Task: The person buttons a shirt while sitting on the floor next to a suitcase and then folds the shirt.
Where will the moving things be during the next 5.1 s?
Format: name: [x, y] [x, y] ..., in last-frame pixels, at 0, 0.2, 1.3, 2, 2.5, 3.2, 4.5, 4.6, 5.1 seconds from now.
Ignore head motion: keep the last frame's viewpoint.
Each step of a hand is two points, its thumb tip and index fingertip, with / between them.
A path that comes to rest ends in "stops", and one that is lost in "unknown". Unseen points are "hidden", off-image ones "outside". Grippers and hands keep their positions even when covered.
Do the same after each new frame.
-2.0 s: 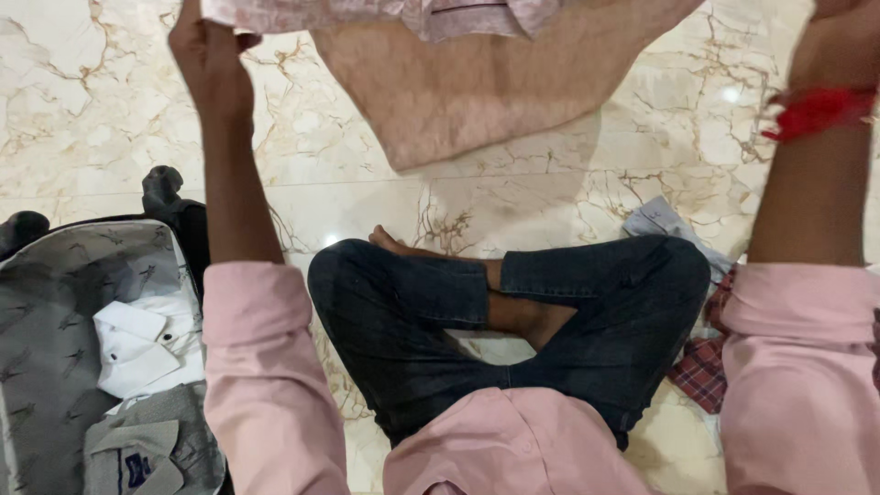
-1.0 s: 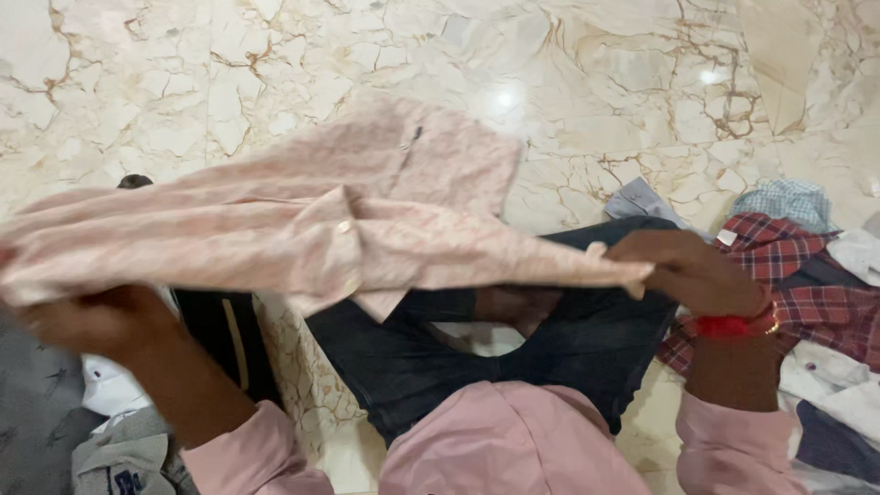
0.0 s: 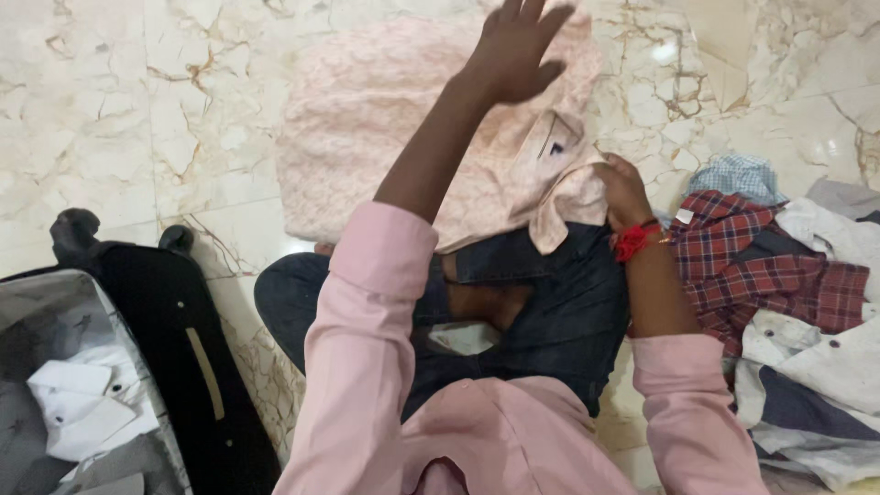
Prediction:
pink floral shirt: [406, 117] [442, 136] [460, 153] [430, 203] [340, 11] [384, 103] [393, 138] stops
left hand: [553, 59]/outside [455, 215]/[446, 176] [289, 210]/[281, 216] [236, 189]/[233, 179] outside [267, 205]/[262, 206] [269, 275]/[262, 260] [269, 278]/[262, 262] [263, 272]/[258, 261]
right hand: [593, 166]/[587, 161] [578, 164]/[567, 157] [698, 197]/[668, 184] [627, 111]/[613, 112] outside [546, 173]/[553, 172] [544, 202]/[560, 211] stops

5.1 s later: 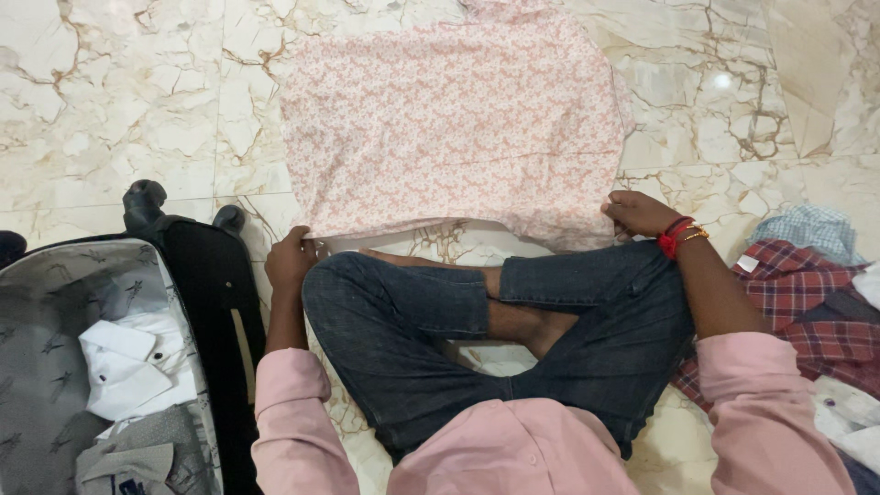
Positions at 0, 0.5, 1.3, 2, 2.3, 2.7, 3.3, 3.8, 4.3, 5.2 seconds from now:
left hand: [312, 240]/[309, 230] [310, 238]/[306, 232] [332, 258]/[328, 251] [327, 250]/[324, 243] [331, 250]/[326, 245] [333, 257]/[327, 252] [319, 254]/[314, 250] [314, 256]/[308, 255] [299, 239]/[291, 236] [306, 183]/[301, 181]
right hand: [603, 206]/[613, 219] [612, 201]/[615, 209] [632, 200]/[623, 195] [623, 207]/[620, 192] [597, 223]/[610, 190] [562, 254]/[551, 202] [555, 266]/[544, 228] [550, 241]/[544, 234] [552, 219]/[549, 206] [569, 153]/[567, 150]

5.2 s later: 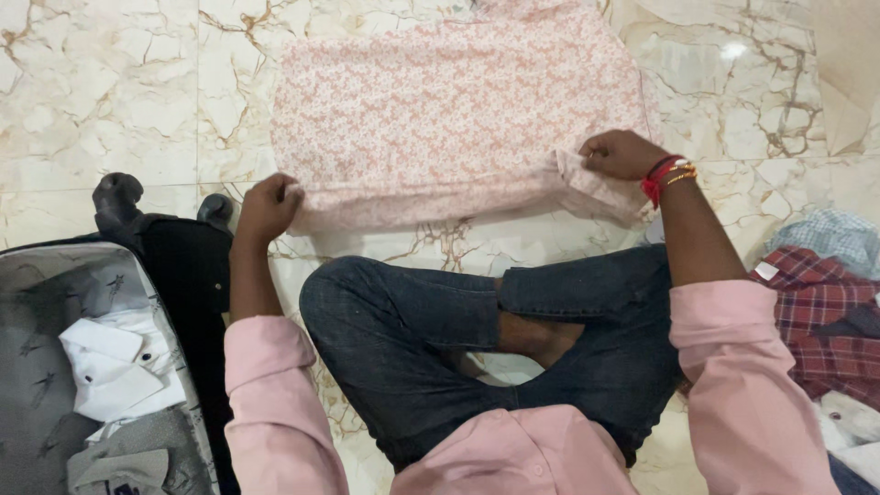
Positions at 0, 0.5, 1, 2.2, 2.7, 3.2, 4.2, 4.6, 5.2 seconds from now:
pink floral shirt: [461, 117] [461, 89] [469, 96] [465, 119] [464, 109] [456, 96] [462, 92] stops
left hand: [300, 189]/[294, 185] [300, 162]/[277, 138] [305, 201]/[294, 194] [328, 173]/[312, 146] [326, 157]/[324, 151] [313, 132]/[314, 130] [313, 148]/[309, 154] [308, 153]/[305, 150] [295, 155]/[295, 150]
right hand: [585, 162]/[583, 156] [598, 99]/[613, 71] [616, 155]/[636, 136] [586, 115]/[614, 88] [570, 94]/[574, 87] [587, 48]/[587, 46] [615, 69]/[602, 63] [618, 73]/[608, 59] [653, 48]/[619, 51]

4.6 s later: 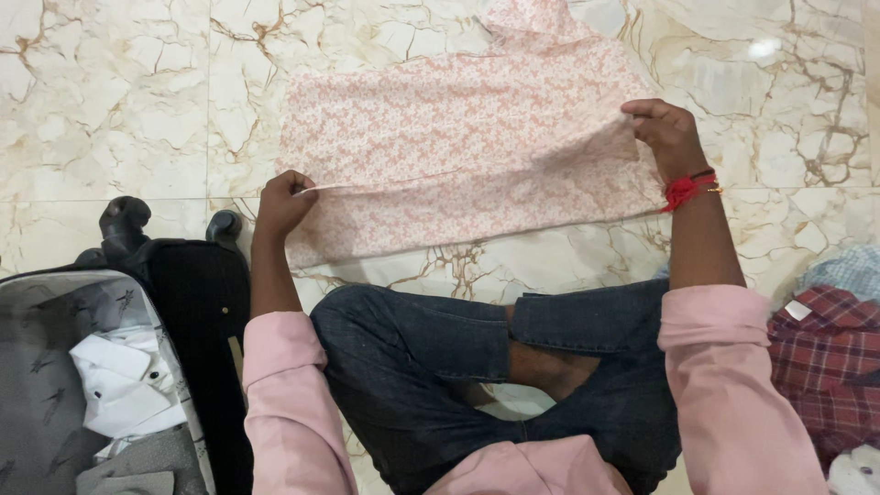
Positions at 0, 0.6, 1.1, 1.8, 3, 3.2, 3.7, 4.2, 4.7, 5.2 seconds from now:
left hand: [313, 196]/[310, 192] [300, 199]/[300, 194] [314, 206]/[302, 192] [348, 162]/[334, 142] [546, 140]/[551, 123] [535, 144]/[544, 138] [503, 187]/[512, 184] [505, 198]/[510, 194] [494, 202]/[504, 195] [517, 216]/[516, 181]
right hand: [636, 127]/[625, 112] [675, 109]/[638, 109] [601, 144]/[615, 136] [591, 107]/[589, 97] [583, 154]/[583, 134] [597, 162]/[596, 148] [598, 193]/[598, 187] [607, 190]/[609, 187] [607, 203]/[605, 198] [553, 211]/[552, 176]

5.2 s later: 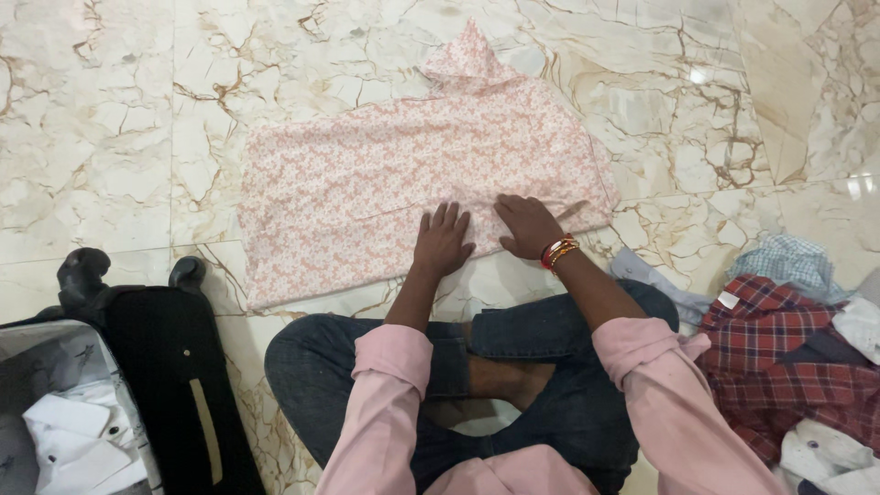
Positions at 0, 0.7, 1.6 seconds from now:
left hand: [472, 247]/[467, 213] [391, 176]/[382, 165] [319, 91]/[294, 64]
right hand: [505, 239]/[499, 206] [506, 193]/[509, 174] [460, 44]/[475, 29]

